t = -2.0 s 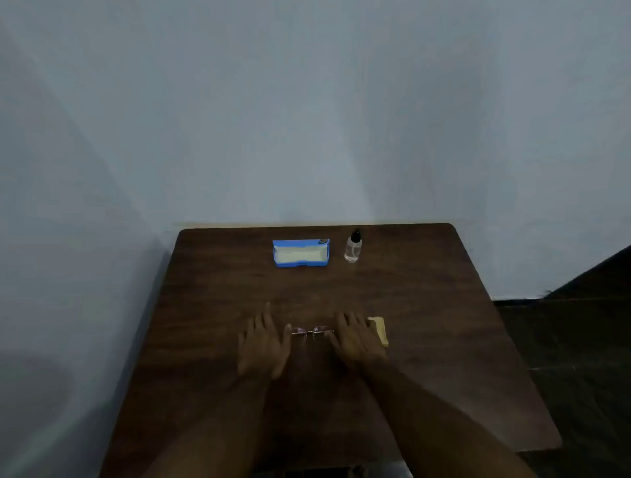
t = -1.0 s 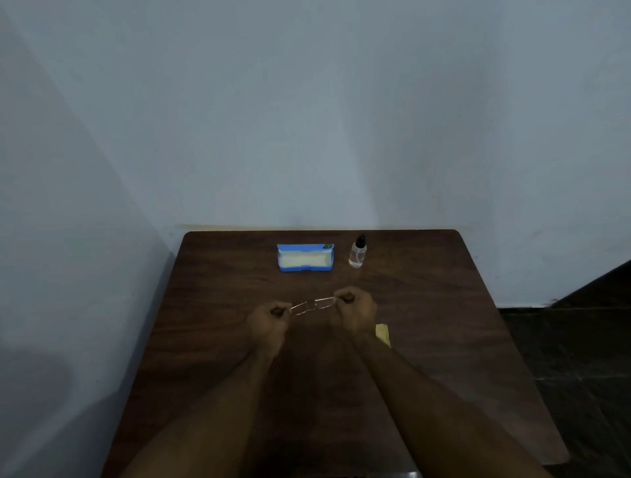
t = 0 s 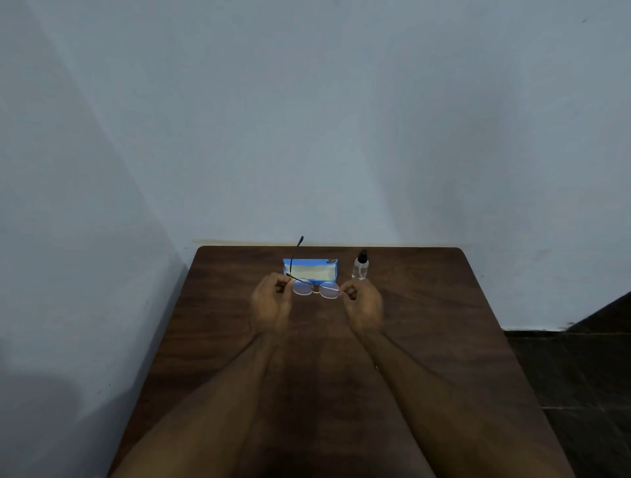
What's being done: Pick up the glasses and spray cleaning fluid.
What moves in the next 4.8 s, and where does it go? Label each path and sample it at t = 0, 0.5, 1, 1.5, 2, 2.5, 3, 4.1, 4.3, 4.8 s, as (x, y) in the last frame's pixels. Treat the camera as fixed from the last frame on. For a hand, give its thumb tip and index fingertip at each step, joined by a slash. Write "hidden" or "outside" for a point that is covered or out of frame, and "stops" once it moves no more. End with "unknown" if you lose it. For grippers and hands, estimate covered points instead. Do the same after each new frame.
red wire-frame glasses: (317, 289) (317, 262) (316, 247) (334, 225) (348, 232) (338, 241) (332, 238) (324, 227) (316, 229) (315, 220)
clear spray bottle with black nozzle: (361, 266) (361, 266) (361, 266) (361, 266) (361, 266) (361, 266) (361, 269) (338, 256) (334, 255) (328, 261)
left hand: (290, 283)/(290, 284) (286, 260)/(286, 260) (280, 239)/(273, 228) (292, 230)/(296, 217) (309, 235)/(313, 230) (301, 244)/(307, 241) (300, 243)/(302, 240) (289, 225)/(293, 227) (284, 228)/(287, 229) (273, 227)/(276, 223)
right hand: (345, 298)/(341, 296) (346, 266)/(343, 268) (352, 235)/(353, 236) (377, 212)/(371, 214) (389, 222)/(381, 224) (382, 260)/(380, 245) (353, 275)/(360, 262) (316, 263)/(338, 200) (321, 260)/(327, 205) (316, 269)/(318, 218)

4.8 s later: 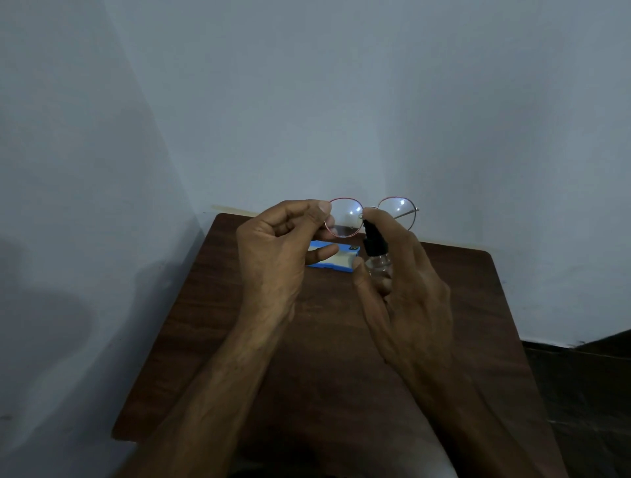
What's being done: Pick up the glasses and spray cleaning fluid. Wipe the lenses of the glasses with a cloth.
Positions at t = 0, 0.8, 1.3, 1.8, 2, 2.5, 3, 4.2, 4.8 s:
red wire-frame glasses: (369, 210) (376, 211) (372, 208) (375, 207) (377, 210) (386, 249) (383, 262) (362, 270) (355, 256)
clear spray bottle with black nozzle: (379, 259) (441, 252) (458, 247) (455, 245) (469, 256) (458, 347) (450, 361) (441, 362) (441, 362)
yellow cleaning cloth: (395, 350) (395, 350) (395, 350) (395, 350) (395, 350) (395, 350) (395, 350) (390, 342) (383, 320)
left hand: (318, 211)/(322, 207) (327, 210)/(329, 205) (323, 206)/(329, 202) (326, 205)/(332, 201) (330, 209)/(335, 204) (346, 245)/(350, 244) (344, 256)/(348, 255) (323, 264)/(328, 264) (319, 252)/(325, 251)
right hand: (362, 266)/(376, 209) (402, 251)/(434, 201) (419, 247)/(443, 204) (416, 247)/(443, 206) (428, 249)/(464, 219) (431, 340)/(449, 334) (428, 356)/(444, 353) (396, 346)/(404, 345) (388, 326)/(386, 323)

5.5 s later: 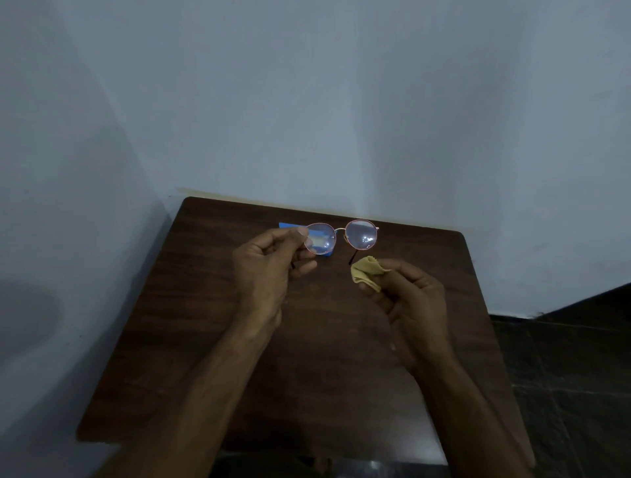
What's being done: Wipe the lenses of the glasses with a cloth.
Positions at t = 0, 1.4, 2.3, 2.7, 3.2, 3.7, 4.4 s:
red wire-frame glasses: (340, 234) (371, 205) (349, 219) (412, 188) (363, 207) (371, 189) (351, 192)
yellow cleaning cloth: (367, 272) (353, 229) (362, 211) (350, 223) (395, 189) (381, 209) (380, 192)
left hand: (299, 234)/(304, 231) (335, 220)/(338, 215) (337, 214)/(338, 208) (332, 210)/(336, 204) (339, 210)/(343, 201) (329, 195)/(337, 192) (328, 196)/(334, 194)
right hand: (378, 275)/(368, 264) (367, 230)/(361, 224) (377, 208)/(370, 203) (370, 220)/(359, 218) (377, 193)/(413, 144) (364, 217)/(401, 149) (371, 199)/(412, 122)

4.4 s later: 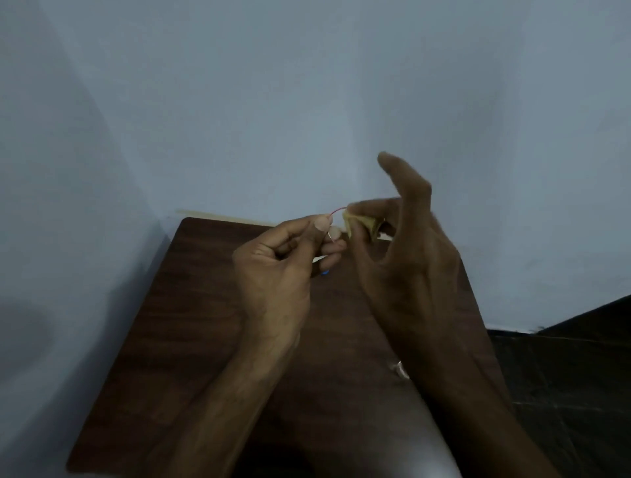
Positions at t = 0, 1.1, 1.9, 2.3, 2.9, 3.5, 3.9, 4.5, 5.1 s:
red wire-frame glasses: (340, 218) (365, 213) (365, 204) (367, 196) (367, 192) (367, 187) (371, 192) (376, 195) (351, 205)
yellow cleaning cloth: (363, 225) (387, 233) (424, 196) (400, 194) (400, 184) (413, 203) (434, 178) (404, 190) (376, 193)
left hand: (318, 223)/(324, 220) (311, 217)/(310, 211) (305, 209)/(310, 204) (303, 202)/(307, 198) (307, 199)/(309, 194) (308, 200)/(305, 195) (308, 205)/(310, 201) (317, 210)/(317, 203) (326, 211)/(323, 199)
right hand: (359, 225)/(394, 156) (380, 232)/(436, 160) (417, 190)/(487, 116) (395, 194)/(459, 110) (395, 180)/(466, 82) (410, 196)/(488, 117) (428, 176)/(513, 91) (397, 190)/(476, 103) (366, 193)/(440, 98)

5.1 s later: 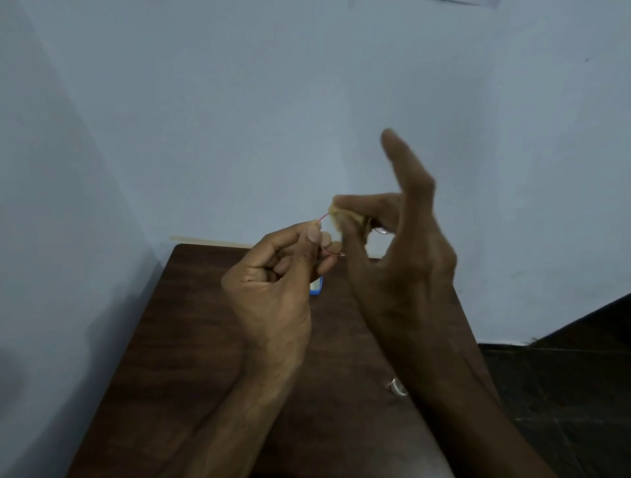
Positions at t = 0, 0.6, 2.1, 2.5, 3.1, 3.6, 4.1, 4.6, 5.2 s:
red wire-frame glasses: (331, 228) (353, 208) (362, 220) (340, 239) (344, 250) (332, 246) (325, 263) (327, 278) (299, 299)
yellow cleaning cloth: (350, 217) (348, 231) (401, 201) (358, 226) (360, 241) (352, 246) (348, 255) (325, 265) (342, 340)
left hand: (308, 234)/(307, 223) (305, 235)/(308, 228) (316, 239)/(315, 230) (321, 242)/(320, 233) (330, 250)/(331, 239) (315, 243)/(298, 221) (285, 248)/(288, 237) (289, 269)/(290, 257) (265, 294)/(266, 283)
right hand: (343, 217)/(395, 139) (341, 234)/(390, 165) (394, 199)/(452, 133) (348, 225)/(395, 151) (352, 241)/(400, 181) (344, 250)/(395, 192) (340, 258)/(390, 204) (321, 268)/(352, 217) (338, 340)/(352, 322)

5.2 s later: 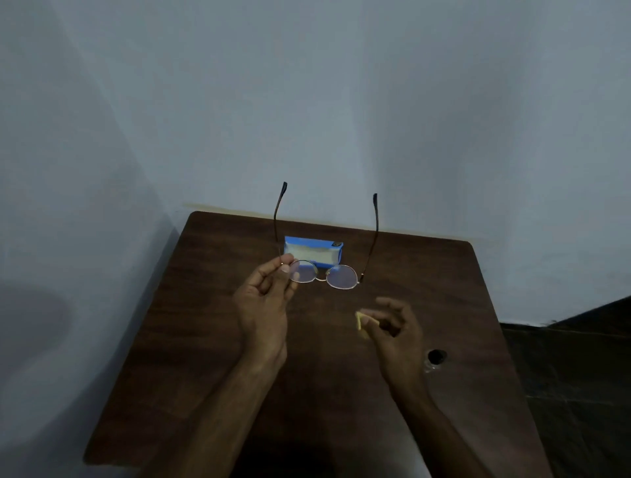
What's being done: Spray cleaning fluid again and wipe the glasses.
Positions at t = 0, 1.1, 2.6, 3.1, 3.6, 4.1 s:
red wire-frame glasses: (321, 276) (353, 298) (325, 280) (326, 279) (325, 274) (335, 276)
clear spray bottle with black nozzle: (434, 360) (432, 362) (335, 302) (341, 299) (377, 300) (432, 343)
yellow cleaning cloth: (366, 320) (366, 362) stops
left hand: (286, 269)/(286, 258) (319, 292)/(321, 280) (296, 282)/(293, 268) (294, 281)/(293, 267) (288, 275)/(286, 262) (300, 275)/(297, 262)
right hand: (361, 320)/(376, 301) (406, 363)/(430, 355) (331, 295)/(328, 251) (334, 294)/(336, 248) (366, 302)/(371, 259) (418, 334)/(432, 327)

